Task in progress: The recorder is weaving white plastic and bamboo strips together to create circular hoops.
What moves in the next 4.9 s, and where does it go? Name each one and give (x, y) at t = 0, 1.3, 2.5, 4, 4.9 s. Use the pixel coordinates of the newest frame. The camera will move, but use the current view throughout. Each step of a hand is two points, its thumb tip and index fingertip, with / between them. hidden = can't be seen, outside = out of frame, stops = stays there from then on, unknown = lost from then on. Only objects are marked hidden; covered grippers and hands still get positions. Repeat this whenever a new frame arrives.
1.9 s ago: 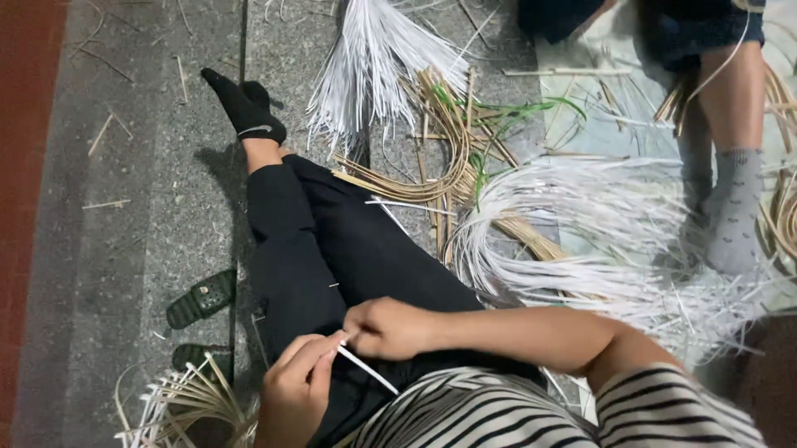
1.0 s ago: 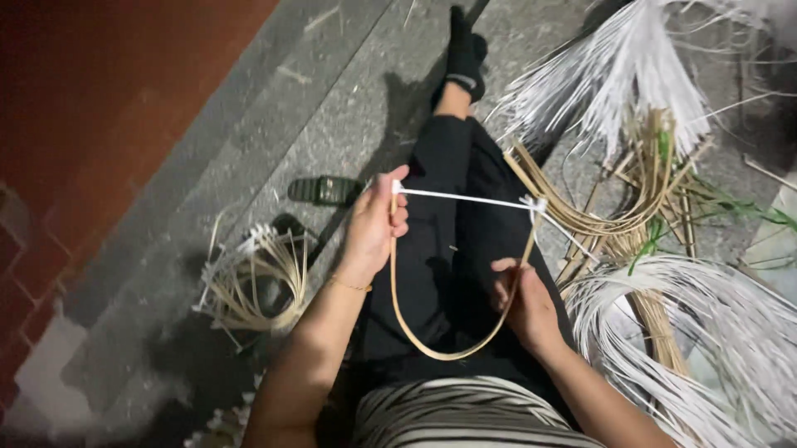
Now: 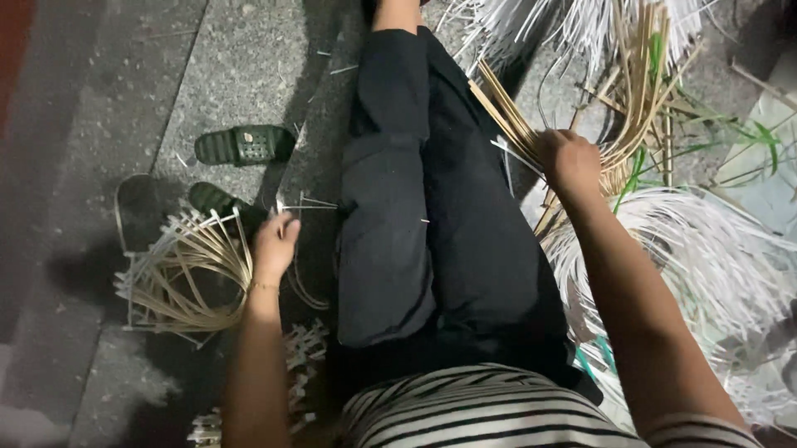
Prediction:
long curved bamboo strip: (560, 162) (383, 346) (408, 323) (310, 234) (341, 216)
short bamboo stick: hidden hidden (757, 173) (453, 265) (449, 257)
left hand: (295, 222)/(279, 210) (396, 179)/(389, 174) (326, 190)/(311, 175) (454, 202)/(458, 192) (439, 204)/(436, 195)
right hand: (545, 148)/(544, 141) (665, 180)/(663, 179) (746, 206)/(747, 184) (444, 237)/(435, 240) (554, 227)/(560, 232)

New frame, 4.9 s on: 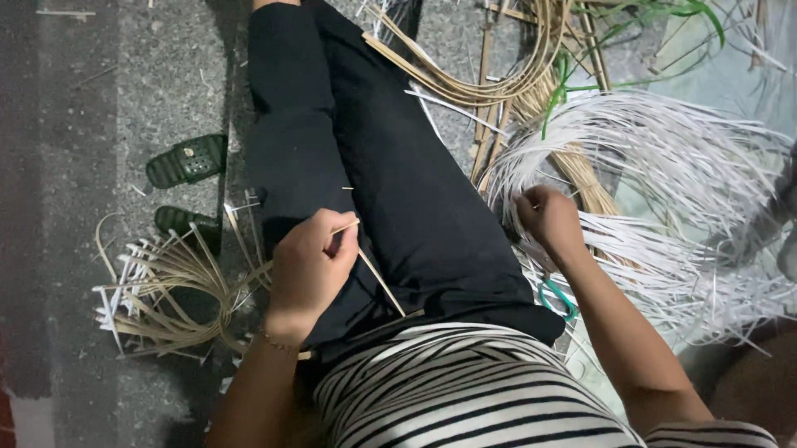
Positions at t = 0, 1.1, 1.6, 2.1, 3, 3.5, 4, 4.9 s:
long curved bamboo strip: (255, 276) (233, 291) (216, 316) (216, 330) (209, 344) (207, 350) (215, 336) (221, 335)
short bamboo stick: (380, 279) (378, 286) (372, 296) (372, 289) (376, 299) stops
white plastic strip: hidden (492, 198) (445, 193) (337, 176) (341, 176) (366, 175) (420, 206) (436, 226)
left hand: (357, 229)/(349, 222) (355, 233)/(348, 228) (356, 253)/(351, 246) (351, 235)/(345, 227) (358, 246)/(366, 237) (369, 254)/(374, 239) (357, 254)/(362, 243) (353, 246)/(359, 234)
right hand: (512, 198)/(521, 200) (481, 205)/(481, 199) unknown

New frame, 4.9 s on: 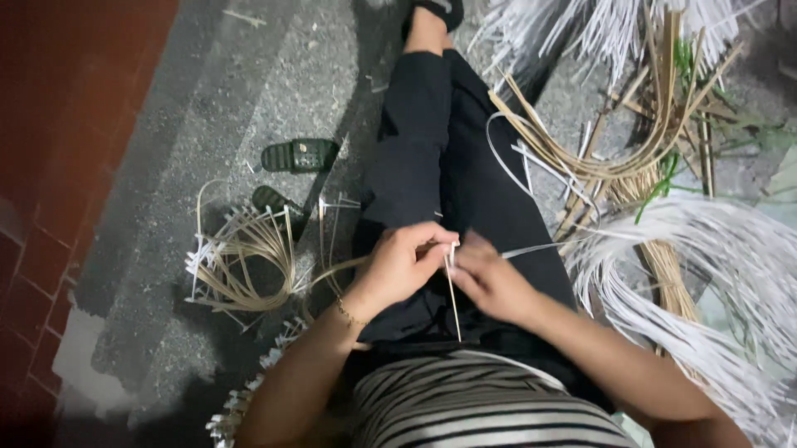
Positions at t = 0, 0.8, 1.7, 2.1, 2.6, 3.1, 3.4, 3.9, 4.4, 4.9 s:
long curved bamboo strip: (316, 280) (309, 289) (308, 286) (308, 292) (303, 297) (305, 295) (335, 345) (337, 344) (339, 333) (311, 295)
short bamboo stick: (453, 299) (459, 309) (453, 295) (455, 293) (447, 294) (444, 287) (438, 285) (441, 286) (435, 271) (434, 286)
white plastic strip: (523, 250) (491, 204) (499, 216) (519, 236) (519, 230) (527, 232) (526, 243) (527, 234) (507, 221) (491, 187)
left hand: (447, 243)/(454, 236) (473, 259)/(461, 253) (448, 246)/(455, 242) (451, 247)/(457, 239) (445, 256)/(454, 246) (440, 261)/(446, 247) (432, 236)/(435, 231) (428, 238)/(436, 230) (441, 235)/(439, 230) (439, 239)/(423, 238)
right hand: (456, 273)/(453, 254) (478, 254)/(469, 229) (466, 286)/(462, 274) (478, 286)/(483, 290) (463, 283)/(464, 284) (447, 263)/(444, 266) (447, 252)/(452, 238) (443, 264)/(424, 250) (697, 228)/(678, 231) (463, 214)/(456, 243)

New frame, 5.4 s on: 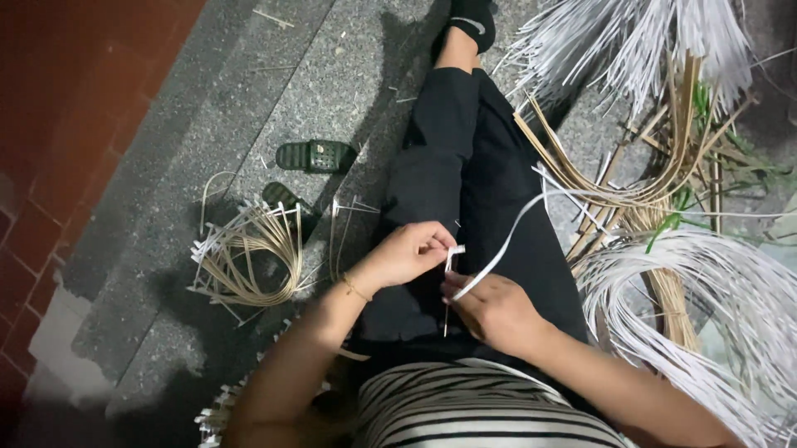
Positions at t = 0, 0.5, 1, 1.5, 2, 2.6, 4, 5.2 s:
long curved bamboo strip: (346, 353) (321, 290) (325, 323) (348, 337) (347, 351) (328, 322) (333, 337) (342, 343)
short bamboo stick: (447, 296) (440, 288) (415, 231) (471, 260) (492, 252) (465, 230) (483, 264) (452, 265)
white plastic strip: (504, 246) (480, 309) (553, 163) (517, 201) (532, 251) (497, 286) (439, 281) (441, 291)
left hand: (443, 249)/(448, 241) (435, 247)/(442, 237) (400, 195)/(403, 196) (445, 256)/(454, 254) (437, 236)/(447, 229) (395, 218)/(388, 215) (425, 249)/(421, 245) (431, 262)/(426, 262)
right hand: (450, 304)/(446, 290) (452, 222)/(443, 249) (685, 152)/(674, 146) (485, 281)/(461, 260) (443, 302)/(450, 297) (630, 320)/(623, 312) (459, 310)/(446, 324) (463, 311)/(455, 308)

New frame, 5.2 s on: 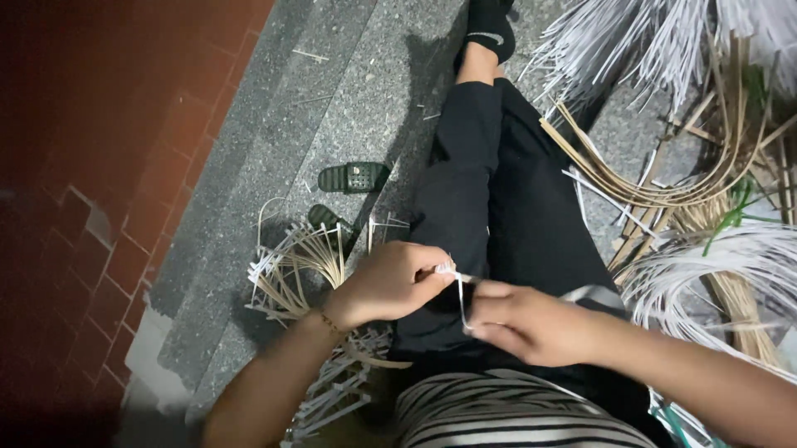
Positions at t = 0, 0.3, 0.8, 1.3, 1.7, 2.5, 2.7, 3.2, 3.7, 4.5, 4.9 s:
long curved bamboo strip: (366, 357) (371, 360) (379, 352) (367, 356) (372, 356) (368, 353) (373, 357) (374, 356) (374, 359) (374, 360) (384, 356)
short bamboo stick: (471, 279) (509, 275) (520, 323) (523, 295) (504, 296) (522, 308) (507, 302) (514, 306) (506, 299) (514, 317) (513, 310)
white plastic strip: (462, 305) (571, 275) (472, 260) (469, 312) (493, 261) (466, 309) (479, 248) (479, 249) (498, 234) (493, 262) (501, 281)
left hand: (449, 276)/(446, 276) (453, 274)/(437, 268) (439, 293)/(428, 287) (456, 277)/(449, 274) (455, 288)/(444, 283) (464, 278)/(452, 278) (458, 302)/(443, 291) (458, 298)/(449, 282) (457, 297)/(445, 293) (459, 304)/(445, 305) (459, 314)/(451, 316)
right hand: (485, 325)/(478, 321) (490, 315)/(470, 292) (525, 270)/(508, 247) (481, 344)/(483, 344) (504, 268)/(499, 273) (473, 340)/(454, 344) (498, 242)/(493, 248) (500, 243)/(496, 247) (536, 219)/(528, 213) (515, 280)/(531, 288) (491, 313)/(507, 317)

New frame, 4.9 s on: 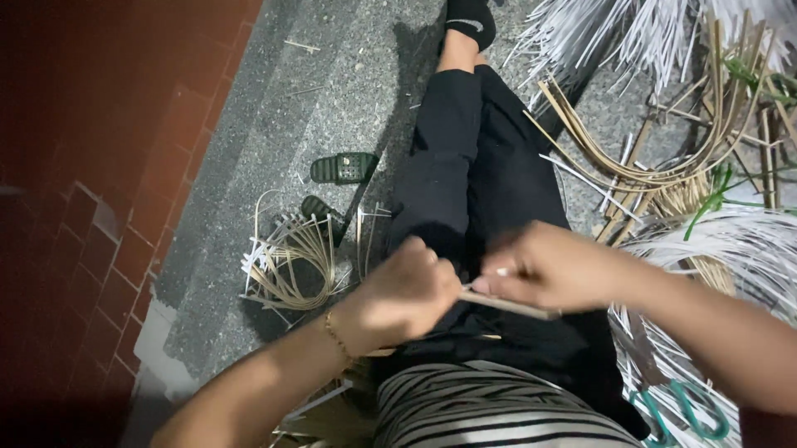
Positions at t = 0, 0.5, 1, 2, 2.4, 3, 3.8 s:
short bamboo stick: (504, 305) (495, 287) (493, 291) (501, 309) (521, 323) (507, 308) (504, 313)
white plastic strip: (492, 276) (481, 269) (478, 269) (479, 281) (476, 272) (477, 258) (481, 264)
left hand: (451, 310)/(442, 312) (446, 285)/(436, 283) (448, 292)/(431, 291) (451, 295)/(436, 295) (462, 308)/(452, 311) (458, 302)/(442, 300) (444, 293)/(429, 300)
right hand: (482, 308)/(499, 312) (497, 282)/(491, 285) (495, 275)/(488, 281) (505, 284)/(493, 287) (478, 266)/(484, 277) (495, 254)/(496, 260) (502, 259)/(501, 255)

